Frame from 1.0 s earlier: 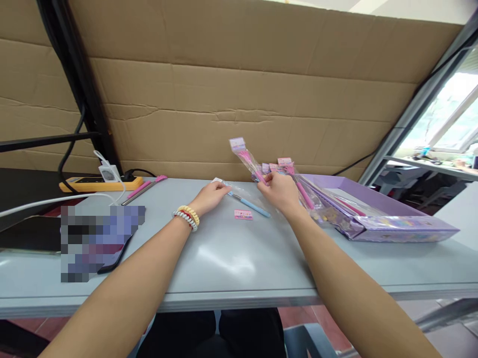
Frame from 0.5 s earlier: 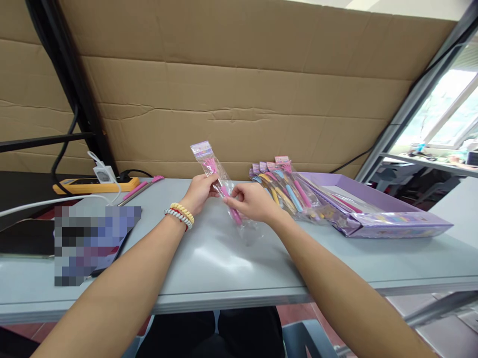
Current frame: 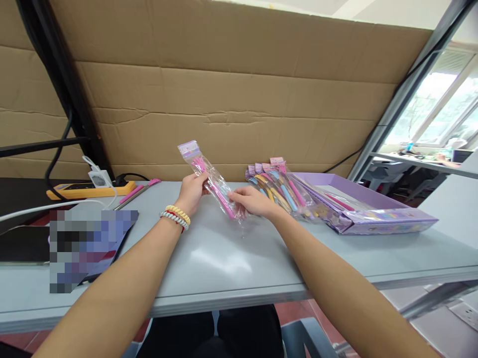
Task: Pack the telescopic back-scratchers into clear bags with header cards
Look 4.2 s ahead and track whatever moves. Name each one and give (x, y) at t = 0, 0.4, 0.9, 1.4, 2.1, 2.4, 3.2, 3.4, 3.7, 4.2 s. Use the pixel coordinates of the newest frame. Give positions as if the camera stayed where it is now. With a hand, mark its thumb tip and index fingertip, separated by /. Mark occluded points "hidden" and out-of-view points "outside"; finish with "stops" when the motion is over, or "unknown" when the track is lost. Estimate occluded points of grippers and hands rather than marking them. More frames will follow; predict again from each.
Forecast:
pink telescopic back-scratcher: (215, 189) (196, 179) (198, 177) (204, 176) (206, 176) (212, 174) (235, 167) (243, 166) (270, 164) (274, 169)
clear bag with lilac header card: (213, 186) (192, 176) (193, 176) (197, 174) (201, 174) (204, 174) (215, 170) (215, 169) (209, 168) (210, 207)
left hand: (210, 174)/(210, 179) (186, 170)/(185, 174) (187, 169)/(188, 172) (191, 169)/(192, 171) (193, 169)/(194, 171) (189, 168)/(191, 170) (184, 169)/(185, 169) (183, 170)/(183, 169) (178, 173)/(177, 170) (186, 188)/(183, 185)
right hand: (227, 195)/(235, 205) (241, 200)/(237, 192) (232, 192)/(232, 191) (232, 188)/(230, 184) (232, 188)/(230, 186) (239, 183)/(238, 186) (263, 169)/(264, 172) (272, 163)/(275, 170) (299, 165)/(294, 167) (301, 173)/(300, 172)

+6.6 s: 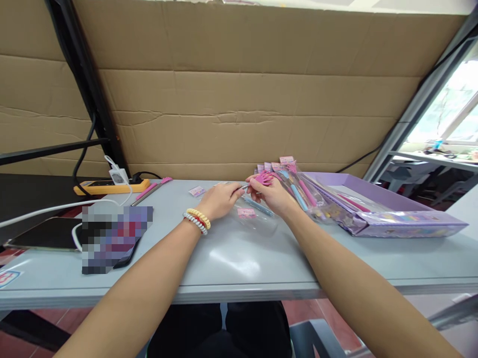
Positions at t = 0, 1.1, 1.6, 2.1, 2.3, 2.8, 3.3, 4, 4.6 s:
pink telescopic back-scratcher: (243, 186) (279, 180) (272, 178) (277, 178) (262, 171) (266, 169) (265, 174) stops
left hand: (243, 190)/(240, 198) (192, 180)/(196, 179) (188, 181)/(192, 179) (200, 178)/(205, 178) (228, 179)/(229, 180) (242, 187)/(233, 174) (131, 248)/(116, 229) (132, 247)/(121, 236) (125, 249)/(117, 226)
right hand: (251, 179)/(248, 184) (379, 175)/(369, 181) (382, 173)/(366, 177) unknown

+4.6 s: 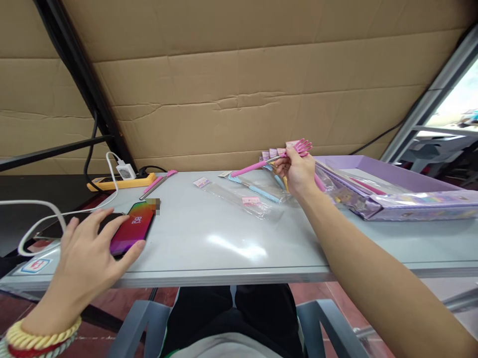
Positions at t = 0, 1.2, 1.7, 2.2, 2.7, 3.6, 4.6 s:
left hand: (136, 238)/(127, 217) (128, 267)/(133, 250) (124, 253)/(130, 229) (127, 240)/(129, 217) (136, 241)/(141, 231) (138, 236)/(136, 224) (156, 206)/(164, 188)

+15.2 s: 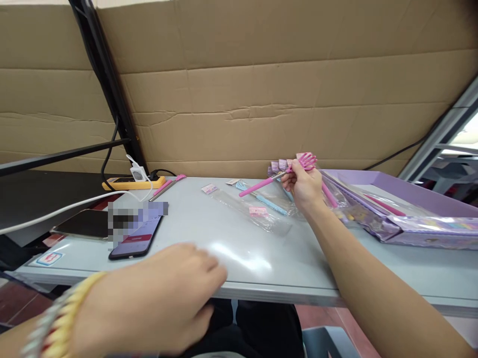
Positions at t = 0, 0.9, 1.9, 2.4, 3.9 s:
pink telescopic back-scratcher: (277, 176) (274, 181) (266, 186) (273, 183) (280, 186)
left hand: (222, 285)/(225, 277) (258, 190)/(245, 196) (259, 193)/(257, 199) (262, 194)/(259, 202) (248, 207)/(238, 201)
right hand: (291, 156)/(290, 171) (282, 172)/(285, 178) (269, 183)/(271, 189) (281, 167)/(275, 178) (273, 177)/(272, 179)

